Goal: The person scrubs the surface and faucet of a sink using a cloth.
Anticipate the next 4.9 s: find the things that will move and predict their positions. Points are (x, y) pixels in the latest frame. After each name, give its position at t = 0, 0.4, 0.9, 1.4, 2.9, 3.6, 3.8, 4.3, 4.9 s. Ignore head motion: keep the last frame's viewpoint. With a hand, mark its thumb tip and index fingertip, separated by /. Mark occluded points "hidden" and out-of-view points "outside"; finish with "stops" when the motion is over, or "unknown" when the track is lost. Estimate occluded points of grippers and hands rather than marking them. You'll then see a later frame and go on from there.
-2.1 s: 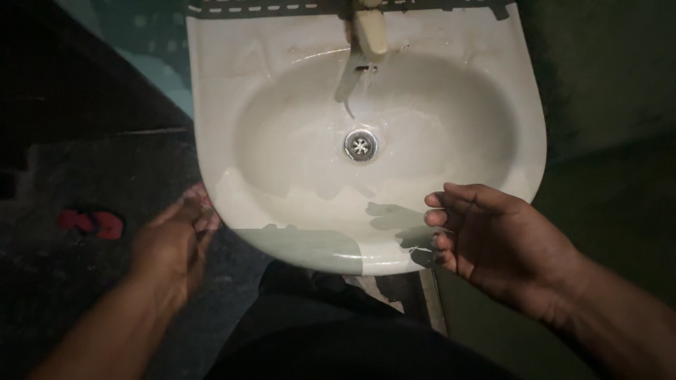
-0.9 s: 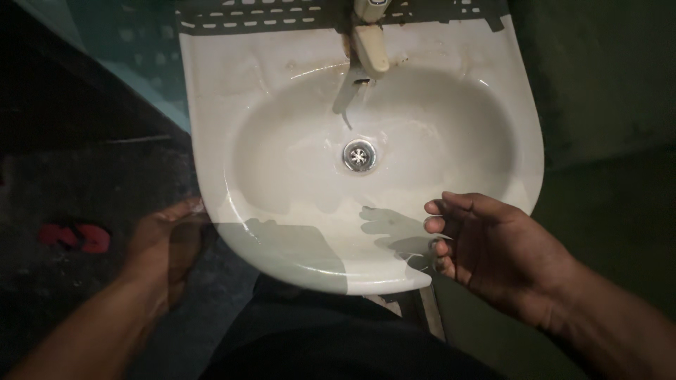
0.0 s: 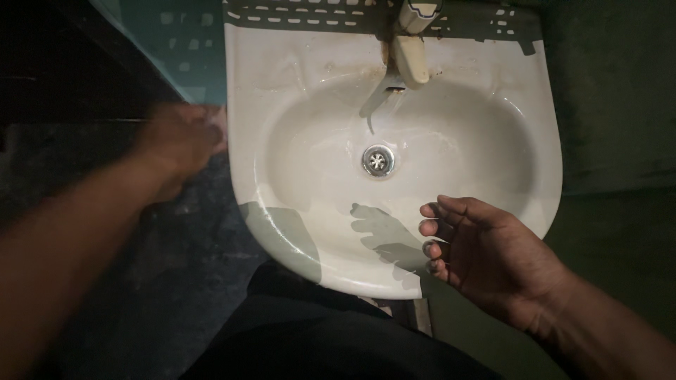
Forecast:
small pink and yellow scrubbing cloth: (220, 125) (223, 61) (223, 201) hidden (398, 189) (387, 107) (400, 103) (493, 81) (436, 60)
left hand: (219, 133)/(220, 122) (225, 61)/(230, 52) (228, 195)/(245, 206) (335, 286)/(338, 284) (376, 206)/(373, 198) (268, 138)/(282, 153) (261, 139)/(277, 152) (272, 160)/(287, 174) (342, 172)/(345, 177)
right hand: (437, 196)/(423, 214) (444, 205)/(430, 223) (444, 214)/(430, 230) (455, 207)/(439, 226) (396, 204)/(384, 200) (395, 108)/(390, 104) (408, 95)/(406, 97) (499, 117)/(500, 110) (454, 68)/(437, 63)

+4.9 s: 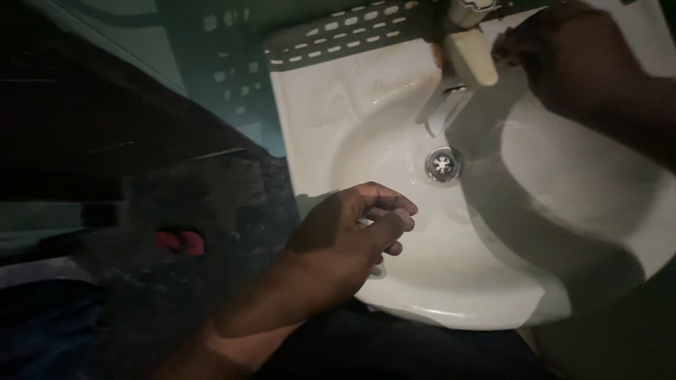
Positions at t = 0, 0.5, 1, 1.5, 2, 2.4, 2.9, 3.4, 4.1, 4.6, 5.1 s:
small pink and yellow scrubbing cloth: (504, 53) (627, 63) (528, 167) (427, 273) (480, 267) (522, 261) (548, 262) (539, 261) (535, 261) (534, 262) (534, 267)
left hand: (409, 221)/(411, 217) (397, 210)/(380, 186) (363, 238)/(319, 174) (358, 241)/(329, 173) (363, 238)/(337, 173) (425, 155)/(427, 140) (464, 97)/(480, 88) (457, 101)/(456, 101) (480, 102)/(474, 97) (480, 107)/(485, 101) (480, 107)/(493, 124)
right hand: (530, 58)/(506, 55) (618, 73)/(598, 72) (655, 177)/(638, 171) (434, 282)/(441, 288) (571, 235)/(583, 223) (528, 270)/(523, 261) (557, 272)/(541, 260) (551, 275)/(534, 262) (544, 273)/(532, 260) (544, 274)/(533, 261) (543, 277)/(533, 267)

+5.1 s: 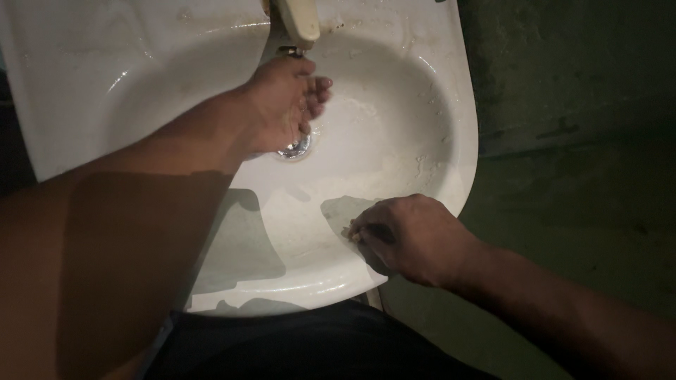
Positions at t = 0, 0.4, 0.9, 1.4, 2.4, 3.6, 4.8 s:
left hand: (314, 69)/(326, 89) (276, 47)/(281, 58) (284, 65)/(294, 54) (279, 100)/(285, 99) (227, 193)/(199, 167) (209, 197)/(181, 175) (167, 184)/(160, 182)
right hand: (358, 240)/(353, 232) (358, 238)/(352, 230) (358, 241)/(356, 229) (342, 236)/(350, 229) (348, 93)/(347, 91) (332, 219)/(345, 224) (397, 192)/(401, 190)

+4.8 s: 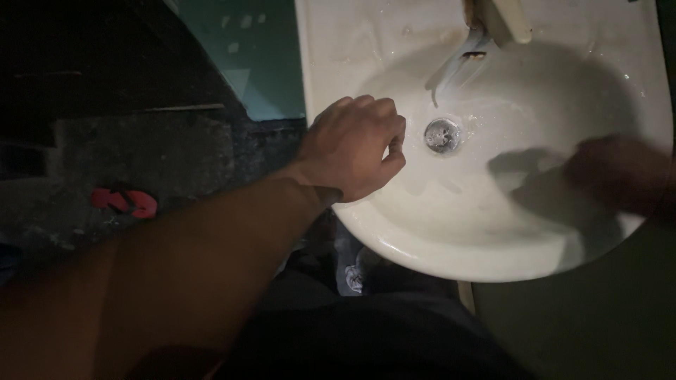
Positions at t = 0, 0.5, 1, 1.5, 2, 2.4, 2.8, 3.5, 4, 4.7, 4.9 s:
small pink and yellow scrubbing cloth: hidden (388, 187) (392, 151) (396, 111) hidden hidden hidden hidden hidden (541, 181) (524, 182)
left hand: (394, 154)/(386, 153) (393, 153)/(384, 151) (385, 157)/(378, 156) (396, 123)/(382, 104) (398, 128)/(378, 130) (397, 136)/(380, 145) (391, 137)/(373, 147) (391, 136)/(371, 149) (391, 137)/(372, 146) (391, 140)/(369, 154) (392, 142)/(371, 154)
right hand: (561, 190)/(563, 189) (379, 194)/(386, 198) (557, 171)/(563, 173) (401, 116)/(395, 120) (359, 49)/(359, 41) (374, 2)/(375, 6) (382, 42)/(370, 39) (399, 40)/(369, 29) (469, 39)/(460, 32) (534, 179)/(539, 185) (532, 192)/(520, 191)

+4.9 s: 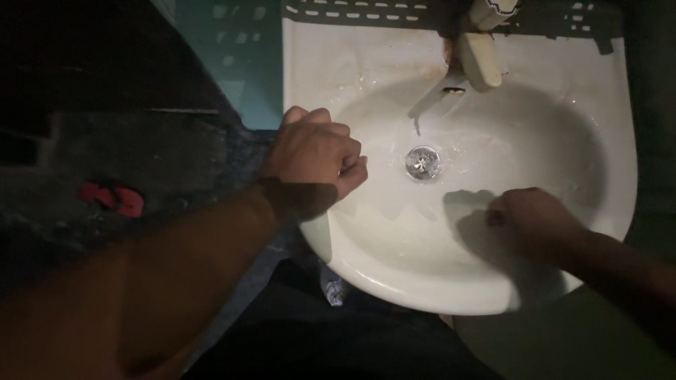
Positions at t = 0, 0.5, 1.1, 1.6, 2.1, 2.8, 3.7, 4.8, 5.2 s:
small pink and yellow scrubbing cloth: (494, 216) (498, 224) (503, 234) (549, 199) (392, 241) (365, 240) (395, 241) (611, 77) hidden
left hand: (360, 171)/(338, 181) (376, 163)/(352, 173) (385, 147)/(362, 176) (388, 155)/(358, 181) (377, 161)/(349, 178) (377, 171)/(351, 183) (375, 168)/(353, 181) (379, 163)/(356, 178) (384, 164)/(367, 174)
right hand: (501, 227)/(491, 225) (528, 224)/(536, 229) (503, 248)/(498, 239) (553, 210)/(552, 211) (403, 257)/(396, 247) (379, 252)/(371, 247) (393, 249)/(398, 250) (605, 82)/(602, 66) (512, 44)/(517, 39)

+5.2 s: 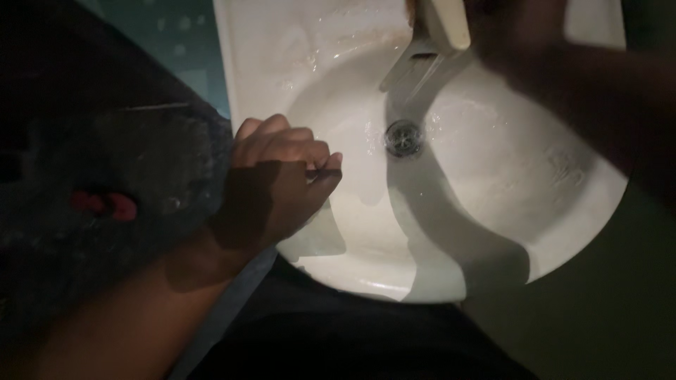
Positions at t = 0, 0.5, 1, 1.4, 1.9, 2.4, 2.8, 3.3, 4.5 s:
small pink and yellow scrubbing cloth: hidden hidden hidden (581, 49) (597, 80) (604, 90) (610, 98) (598, 193) (601, 166)
right hand: (483, 2)/outside (558, 12)/(553, 10) (519, 4)/outside (588, 73)/(591, 65) (597, 108)/(605, 96) (497, 0)/outside (598, 94)/(597, 93) (612, 213)/(604, 196) (599, 180)/(607, 174)

